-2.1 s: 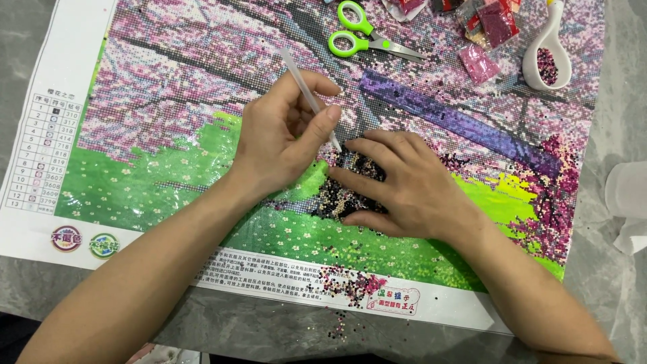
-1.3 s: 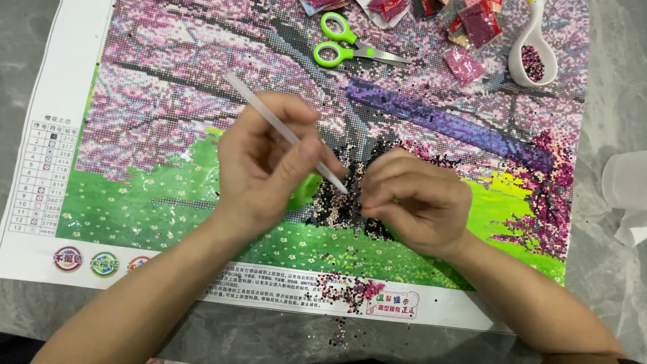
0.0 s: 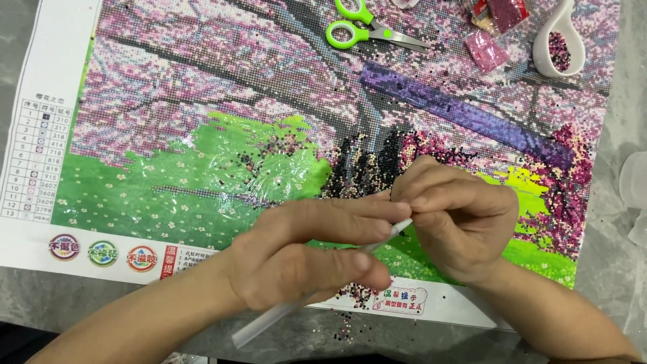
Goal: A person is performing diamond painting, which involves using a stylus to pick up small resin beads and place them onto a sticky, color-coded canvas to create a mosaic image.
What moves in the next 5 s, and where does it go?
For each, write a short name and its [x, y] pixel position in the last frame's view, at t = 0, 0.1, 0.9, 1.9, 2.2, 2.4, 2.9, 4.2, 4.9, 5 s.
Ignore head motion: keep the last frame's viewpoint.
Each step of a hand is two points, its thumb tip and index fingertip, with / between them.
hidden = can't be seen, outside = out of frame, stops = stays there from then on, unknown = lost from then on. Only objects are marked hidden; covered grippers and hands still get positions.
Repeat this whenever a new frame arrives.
translucent white stylus pen: [321, 283] [324, 279] [315, 221] [295, 160] [300, 172] [306, 183] [309, 172] [272, 130] [277, 126] [278, 126]
left hand: [363, 275]/[386, 236] [366, 274]/[382, 234] [372, 226]/[352, 213] [347, 163]/[339, 152] [353, 177]/[344, 160] [365, 188]/[357, 175] [362, 178]/[354, 155] [321, 129]/[314, 121] [324, 125]/[317, 118] [325, 124]/[317, 118]
right hand: [421, 217]/[415, 209] [419, 216]/[413, 206] [415, 207]/[403, 192] [455, 136]/[388, 140] [422, 166]/[373, 158] [435, 160]/[378, 160] [435, 159]/[378, 156] [480, 160]/[466, 105] [372, 236]/[369, 161] [375, 265]/[363, 186]

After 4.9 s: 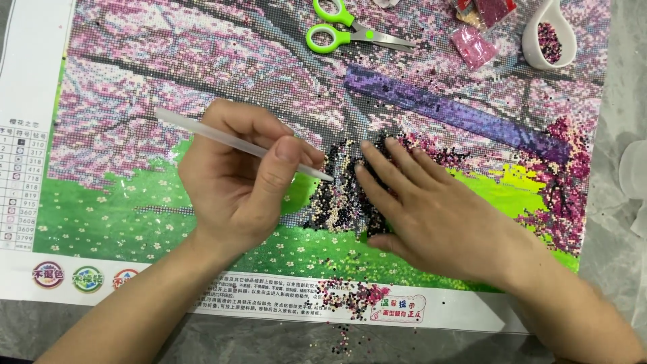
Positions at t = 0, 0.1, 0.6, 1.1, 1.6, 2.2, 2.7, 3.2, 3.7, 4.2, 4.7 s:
translucent white stylus pen: [244, 146] [244, 146] [251, 147] [252, 146] [264, 137] [268, 134] [270, 137] [271, 133] [268, 133] [266, 130] [271, 128]
white toilet paper roll: [635, 170] [635, 170] [635, 170] [635, 170] [635, 170] [635, 170] [635, 170] [635, 170] [635, 170] outside outside
left hand: [294, 142]/[288, 134] [295, 141]/[288, 134] [299, 145]/[293, 135] [300, 142]/[294, 139] [304, 132]/[300, 127] [300, 127]/[295, 125] [304, 136]/[301, 132] [301, 132]/[298, 127] [299, 135]/[294, 128] [299, 130]/[295, 128] [303, 132]/[300, 128]
right hand: [363, 246]/[355, 169] [367, 276]/[350, 196] [373, 252]/[365, 175] [373, 298]/[356, 215] [572, 123]/[603, 117] outside [444, 93]/[439, 64] [436, 73]/[437, 67] outside outside outside

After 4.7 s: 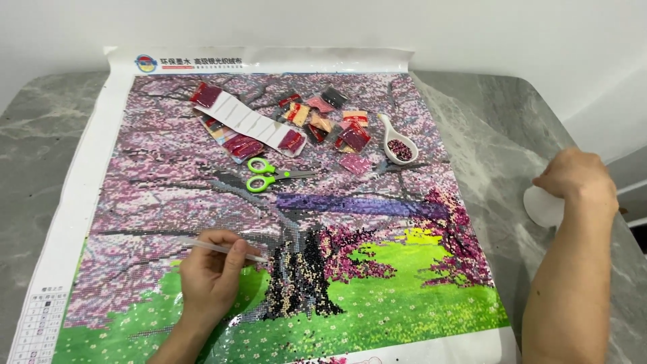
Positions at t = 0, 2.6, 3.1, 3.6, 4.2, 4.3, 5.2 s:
translucent white stylus pen: [222, 249] hidden hidden [29, 224] [207, 125] [207, 129] [226, 154]
left hand: [244, 246]/[243, 244] outside unknown
right hand: [536, 180]/[546, 184] [484, 211]/[496, 197] unknown

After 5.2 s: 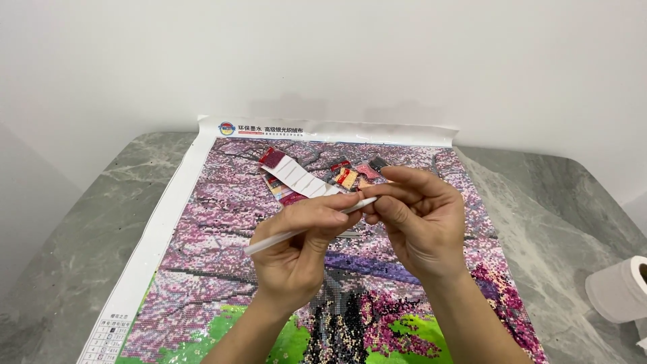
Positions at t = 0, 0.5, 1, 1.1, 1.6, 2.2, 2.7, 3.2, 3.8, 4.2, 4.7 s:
translucent white stylus pen: [311, 224] [312, 204] [320, 208] [322, 208] [323, 201] [323, 211] [323, 244] [324, 246] [340, 224] stops
left hand: [336, 222]/[344, 221] [322, 200]/[334, 197] [330, 204]/[340, 195] [331, 204]/[340, 193] [316, 199]/[331, 190] [317, 205]/[331, 201] [339, 245]/[347, 237] [348, 247]/[357, 235] [339, 222]/[354, 220] stops
right hand: [381, 203]/[383, 173] [377, 192]/[381, 163] [370, 190]/[375, 168] [371, 192]/[377, 170] [372, 201]/[380, 179] [387, 210]/[398, 197] [404, 231]/[416, 218] [409, 234]/[415, 219] [416, 255]/[428, 232] [412, 253]/[426, 236] [410, 253]/[419, 238]

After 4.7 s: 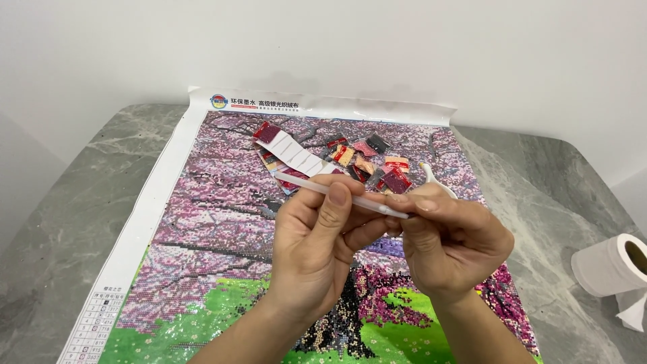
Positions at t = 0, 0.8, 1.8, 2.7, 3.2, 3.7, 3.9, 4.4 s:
translucent white stylus pen: [341, 195] [341, 196] [344, 197] [363, 208] [369, 210] [230, 275] [234, 319] [305, 338]
left hand: [341, 191]/[357, 192] [341, 192]/[355, 191] [342, 194]/[361, 186] [365, 213]/[381, 196] [364, 215]/[372, 199] [249, 281]/[256, 275] [253, 328]/[256, 318] [319, 347]/[323, 339]
right hand: [413, 222]/[423, 207] [411, 216]/[424, 209] [407, 210]/[411, 206] [435, 221]/[444, 208] [461, 195]/[464, 191] unknown

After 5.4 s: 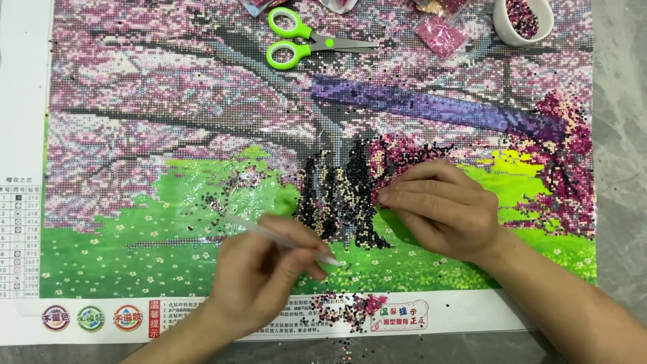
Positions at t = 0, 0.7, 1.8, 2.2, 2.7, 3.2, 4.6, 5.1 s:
translucent white stylus pen: [280, 240] [260, 248] [287, 312] [288, 307] [286, 300] [287, 282] [225, 231] [244, 208]
left hand: [313, 253]/[320, 248] [271, 259]/[283, 252] [325, 310]/[327, 306] [324, 304]/[330, 299] [321, 299]/[324, 298] [315, 288]/[316, 277] [249, 235]/[263, 222] [261, 214]/[270, 207]
right hand: [392, 202]/[382, 198] [386, 203]/[382, 196] [360, 286]/[356, 265] [361, 283]/[355, 264] [364, 280]/[357, 264] [362, 285]/[354, 266] [380, 215]/[376, 212] [377, 215]/[372, 212]

